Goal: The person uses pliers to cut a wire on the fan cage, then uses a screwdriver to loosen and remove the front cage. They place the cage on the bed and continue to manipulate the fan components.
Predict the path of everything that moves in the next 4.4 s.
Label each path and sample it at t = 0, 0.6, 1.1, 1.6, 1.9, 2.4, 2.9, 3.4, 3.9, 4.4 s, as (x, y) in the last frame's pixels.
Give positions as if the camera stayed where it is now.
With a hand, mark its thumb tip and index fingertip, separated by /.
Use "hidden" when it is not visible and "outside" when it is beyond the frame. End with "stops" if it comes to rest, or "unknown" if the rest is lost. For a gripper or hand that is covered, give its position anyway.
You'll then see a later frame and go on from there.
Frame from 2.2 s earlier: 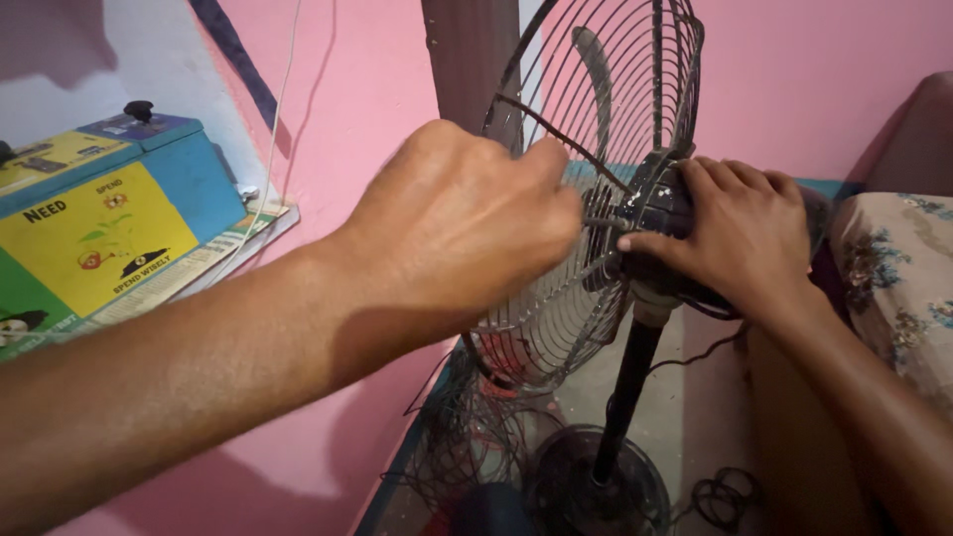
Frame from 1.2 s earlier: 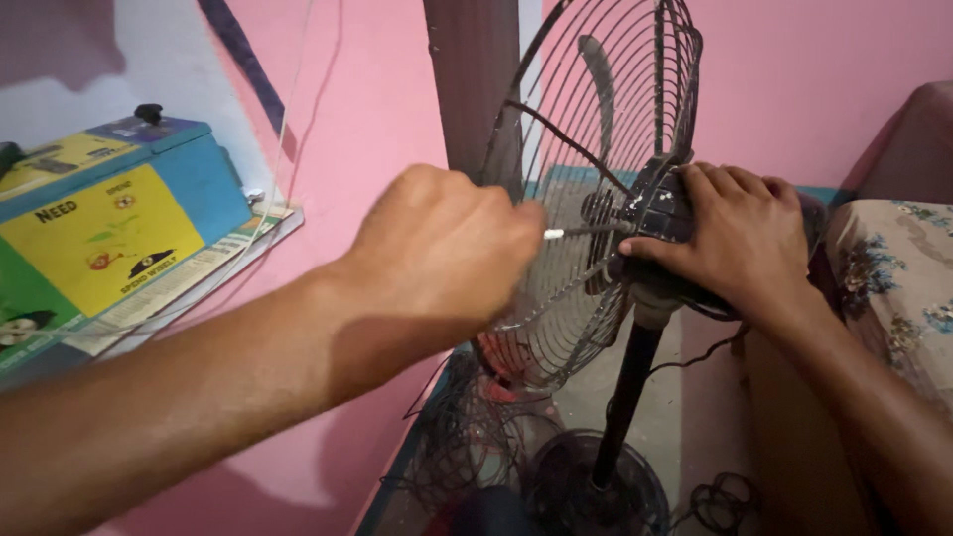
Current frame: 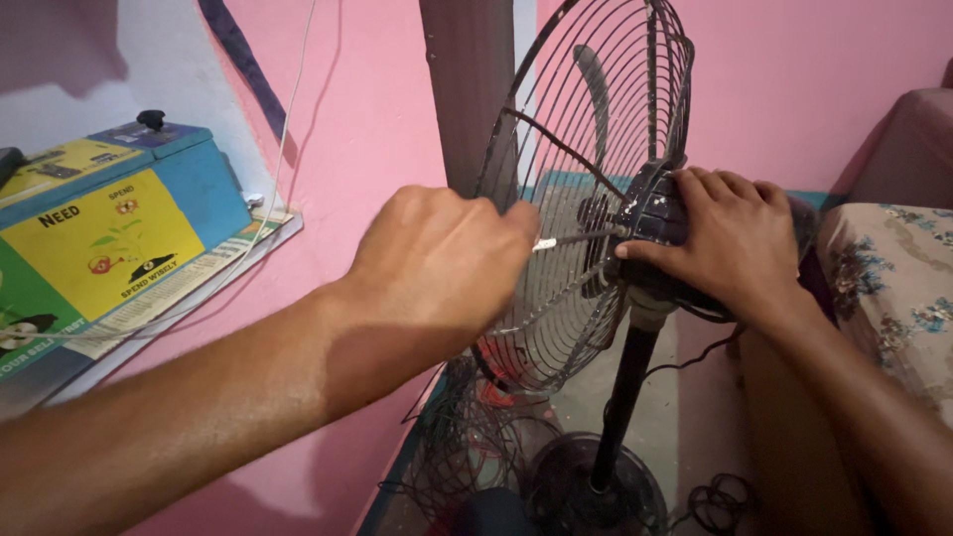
green-handled screwdriver: (545, 244) (543, 242) (532, 257) (439, 131) (455, 136) (460, 145) (456, 149) (454, 155) stops
left hand: (505, 258)/(492, 242) (493, 253)/(501, 227) (501, 260)/(497, 253) (481, 202)/(472, 211) (501, 212)/(502, 214) (509, 224)/(508, 223) (507, 218)/(504, 216) (506, 218)/(503, 215) stops
right hand: (622, 259)/(691, 171) (622, 259)/(694, 172) (622, 258)/(693, 172) (626, 249)/(691, 164) (626, 252)/(640, 212) (632, 238)/(633, 223) (631, 234)/(637, 220) (634, 232)/(636, 212) (630, 231)/(635, 217) (628, 230)/(638, 219)

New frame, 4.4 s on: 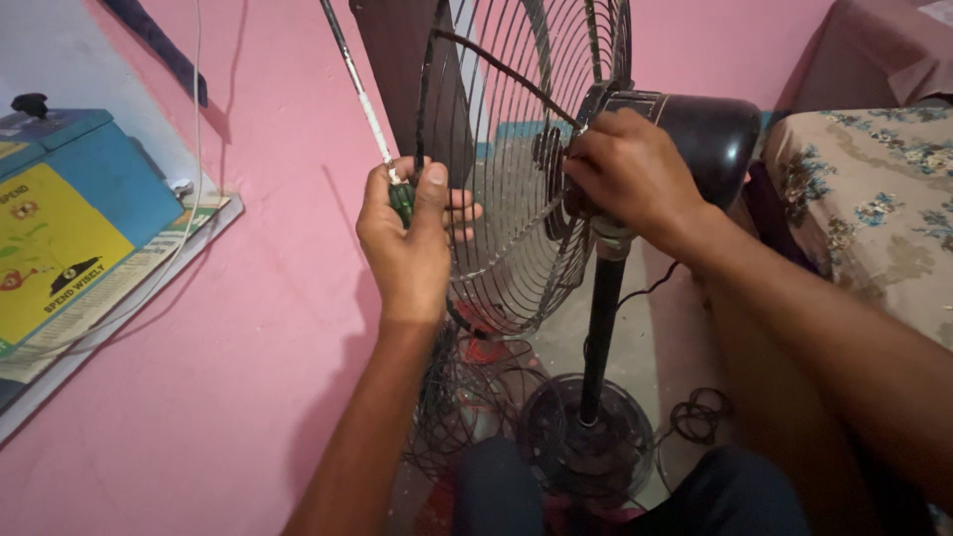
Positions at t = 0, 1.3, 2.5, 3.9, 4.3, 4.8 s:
green-handled screwdriver: (365, 101) (364, 104) (367, 106) (375, 136) (346, 156) (387, 147)
small metal screw: hidden hidden hidden hidden (590, 209) (617, 205)
left hand: (434, 168)/(431, 166) (435, 170)/(433, 171) (435, 166)/(432, 166) (429, 164)/(430, 164) (419, 208)/(398, 189) (450, 198)/(431, 198)
right hand: (571, 165)/(579, 154) (575, 169)/(571, 155) (566, 166)/(582, 154) (578, 207)/(587, 191) (593, 217)/(590, 206) (614, 217)/(601, 199)

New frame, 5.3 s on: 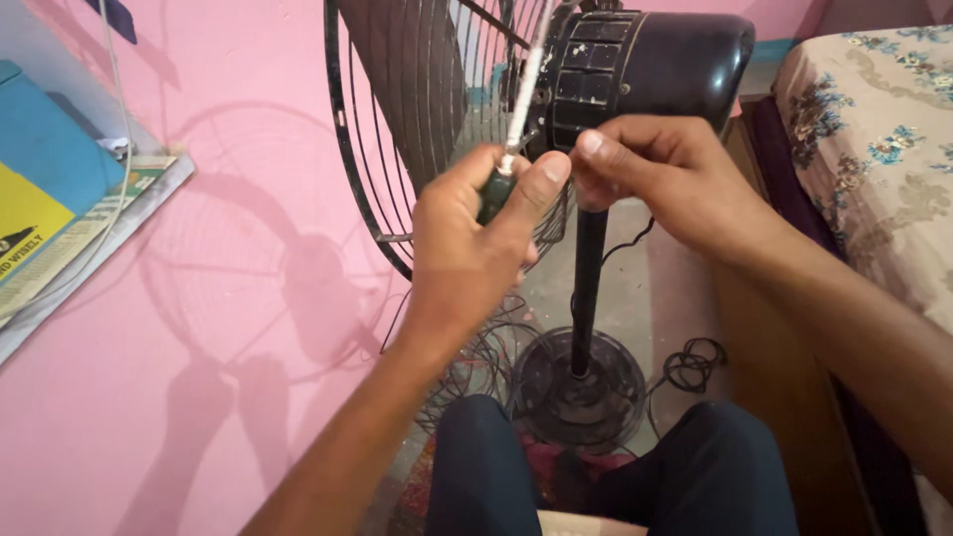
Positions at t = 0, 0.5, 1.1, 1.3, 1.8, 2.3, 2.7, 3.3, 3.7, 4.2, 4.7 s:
green-handled screwdriver: (529, 82) (541, 99) (520, 140) (523, 147) (523, 141) (497, 147) (417, 133) (291, 144) (288, 139) (325, 140) (325, 142)
small metal screw: hidden hidden (581, 218) (578, 217) (570, 214) (593, 216) (584, 196) hidden hidden hidden hidden
left hand: (556, 168)/(544, 189) (560, 200)/(564, 179) (557, 222)/(560, 232) (557, 226)/(559, 235) (547, 212)/(556, 219) (524, 223)/(529, 227) (463, 204)/(463, 188) (371, 185)/(356, 167) (360, 183)/(327, 141) (390, 196)/(382, 172) (388, 197)/(381, 178)
right hand: (590, 143)/(573, 170) (567, 173)/(554, 216) (577, 233)/(570, 212) (566, 241)/(563, 210) (576, 230)/(569, 203) (588, 234)/(605, 217) (597, 216)/(591, 192) (596, 212)/(588, 192) (588, 206)/(575, 188) (608, 192)/(603, 175) (594, 202)/(587, 186)

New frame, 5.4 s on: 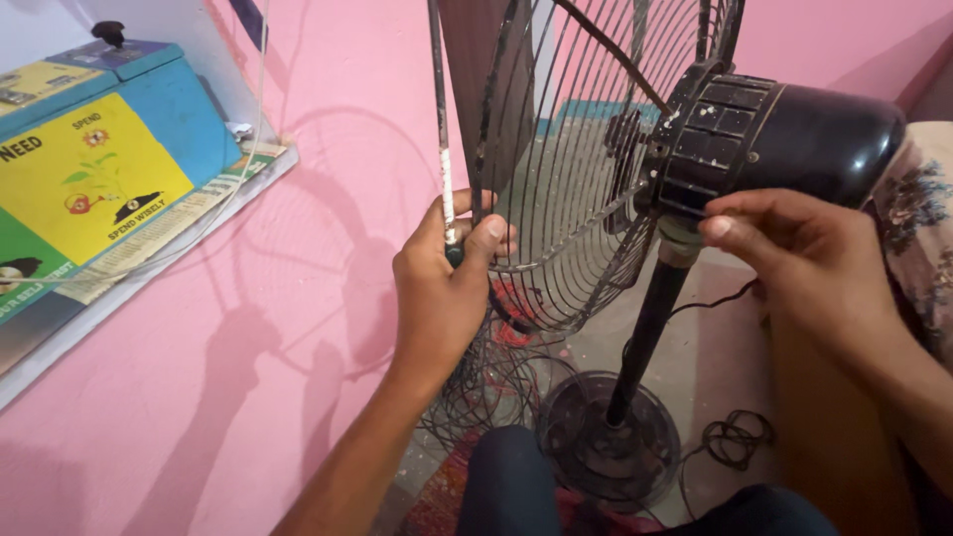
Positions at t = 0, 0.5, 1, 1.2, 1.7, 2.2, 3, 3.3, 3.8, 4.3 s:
green-handled screwdriver: (445, 155) (452, 152) (424, 127) (417, 141) (434, 153) (409, 146) (487, 239) (565, 223) (639, 245) (774, 251)
small metal screw: hidden hidden hidden hidden hidden hidden hidden hidden (687, 321) (801, 346)
left hand: (495, 219)/(489, 200) (504, 217)/(498, 201) (486, 185)/(480, 176) (486, 202)/(478, 189) (496, 208)/(484, 186) (490, 192)/(467, 158) (549, 288)/(553, 287) (608, 295)/(609, 283) (673, 323)/(678, 302) (799, 337)/(795, 331)
right hand: (720, 229)/(713, 213) (792, 76)/(789, 77) (851, 43)/(814, 74) (876, 41)/(836, 77) (916, 89)/(881, 112) (899, 83)/(884, 97) (676, 284)/(666, 265) (658, 312)/(641, 290) (694, 340)/(685, 319) (802, 368)/(792, 344)

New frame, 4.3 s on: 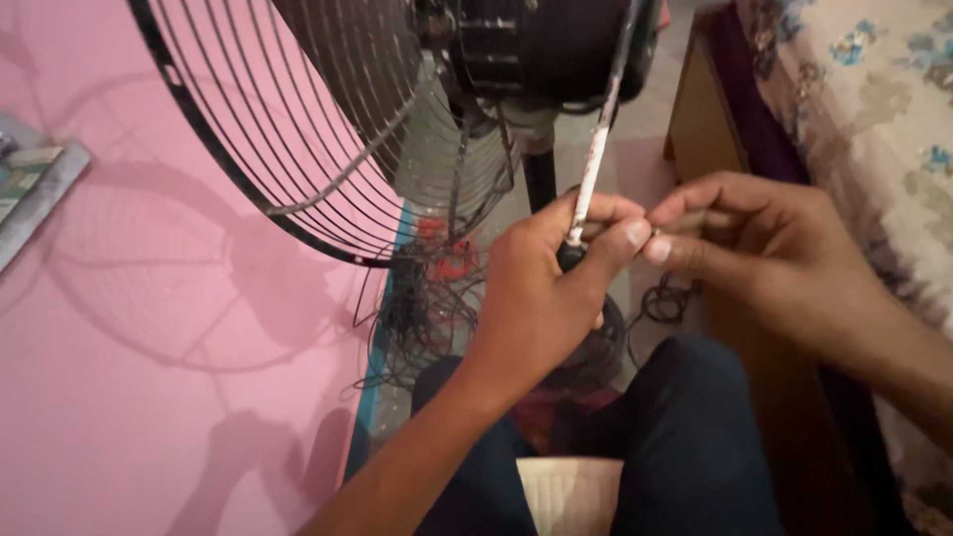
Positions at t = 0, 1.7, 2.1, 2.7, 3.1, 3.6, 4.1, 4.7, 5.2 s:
green-handled screwdriver: (599, 137) (875, 247) (894, 249) (702, 227) (483, 237) (174, 207) (264, 212) (268, 228) (468, 307)
black pedestal fan: (499, 52) (499, 52) (499, 52) (499, 52) (499, 52) (499, 52) (462, 30) (477, 24) (493, 41)
left hand: (638, 228)/(641, 220) (921, 326)/(908, 327) (936, 318)/(922, 320) (734, 306)/(732, 308) (521, 308)/(526, 303) (243, 242)/(256, 214) (316, 245)/(337, 234) (331, 264)/(347, 259) (507, 363)/(496, 341)
right hand: (666, 252)/(656, 229) outside outside (762, 334)/(747, 294) (571, 330)/(564, 289) (434, 306)/(428, 244) (528, 175)/(547, 70) (601, 109)/(576, 78) (640, 123)/(631, 49)

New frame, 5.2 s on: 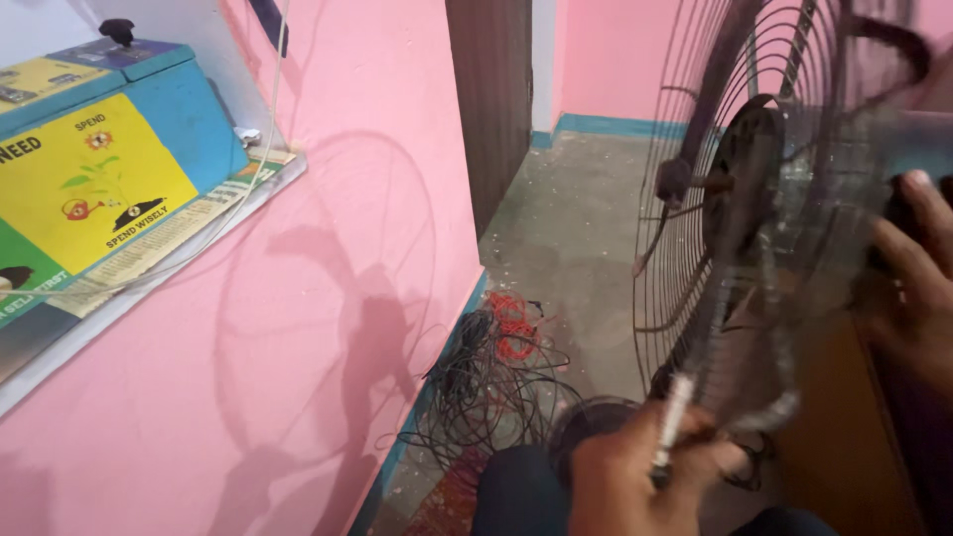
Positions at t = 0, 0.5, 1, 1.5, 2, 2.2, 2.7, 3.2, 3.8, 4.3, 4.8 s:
green-handled screwdriver: (681, 387) (657, 376) (655, 358) (683, 346) (693, 350) (705, 353) (704, 347) (709, 347) (699, 329) (707, 345) (708, 354)
black pedestal fan: (774, 186) (796, 175) (783, 184) stops
left hand: (722, 449)/(701, 426) (710, 423)/(714, 412) (651, 372)/(679, 421) (687, 364)/(721, 414) (690, 375)/(721, 424) (707, 382)/(736, 428) (708, 374)/(735, 422) (712, 375)/(738, 422) (712, 346)/(740, 383) (658, 254)/(657, 246) (701, 167)/(704, 147)
right hand: (838, 272)/(855, 214) (862, 291)/(904, 223) (829, 414)/(843, 385) outside/(722, 520) (724, 502)/(709, 486) (725, 485)/(706, 470) (734, 475)/(707, 459) (742, 471)/(708, 451) (745, 473)/(694, 437) (732, 454)/(697, 423) (735, 445)/(707, 419)

